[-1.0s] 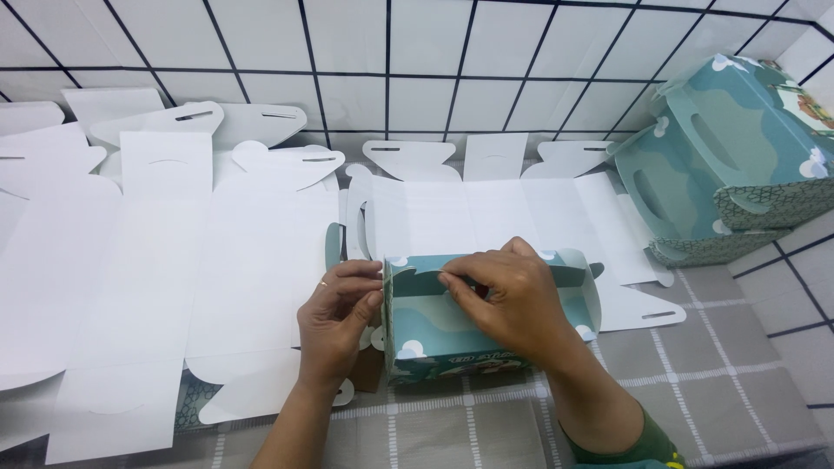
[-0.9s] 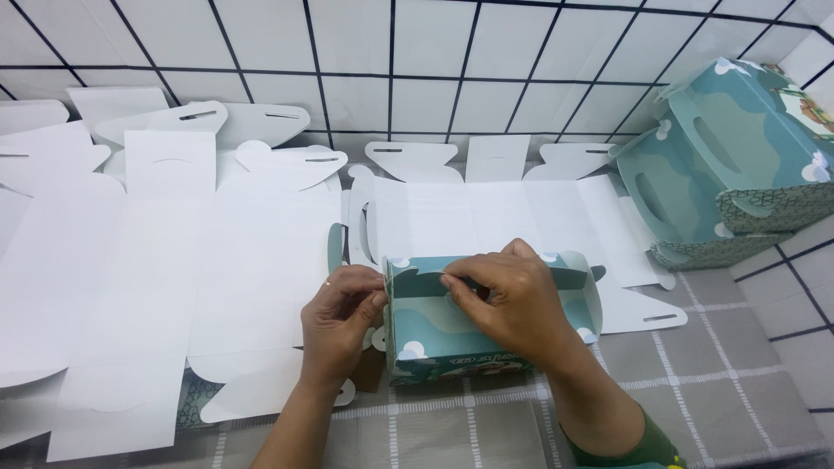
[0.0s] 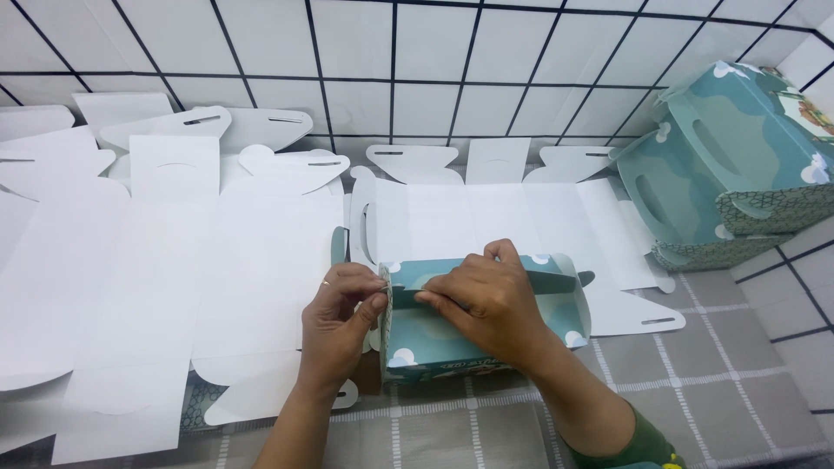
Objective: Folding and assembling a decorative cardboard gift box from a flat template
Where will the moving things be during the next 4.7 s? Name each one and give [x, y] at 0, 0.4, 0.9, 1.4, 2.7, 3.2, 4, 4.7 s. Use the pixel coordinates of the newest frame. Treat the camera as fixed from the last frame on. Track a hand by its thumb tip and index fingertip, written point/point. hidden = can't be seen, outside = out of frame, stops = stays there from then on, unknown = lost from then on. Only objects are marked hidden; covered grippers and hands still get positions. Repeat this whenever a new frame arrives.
teal cardboard gift box with handle: [485, 314] [482, 316] [462, 292] [441, 285] [397, 259] [358, 244] [324, 235] [332, 185]
left hand: [383, 298]/[381, 286] [386, 299]/[388, 283] [358, 293]/[363, 272] [329, 286]/[337, 272] [274, 287]/[277, 253] [309, 274]/[235, 243] [277, 281]/[243, 287] [277, 264]/[210, 236]
right hand: [418, 297]/[428, 293] [416, 299]/[423, 297] [406, 278]/[413, 276] [380, 274]/[385, 266] [422, 230]/[405, 224] [386, 274]/[375, 234] [482, 226]/[437, 174] [442, 243]/[451, 164]

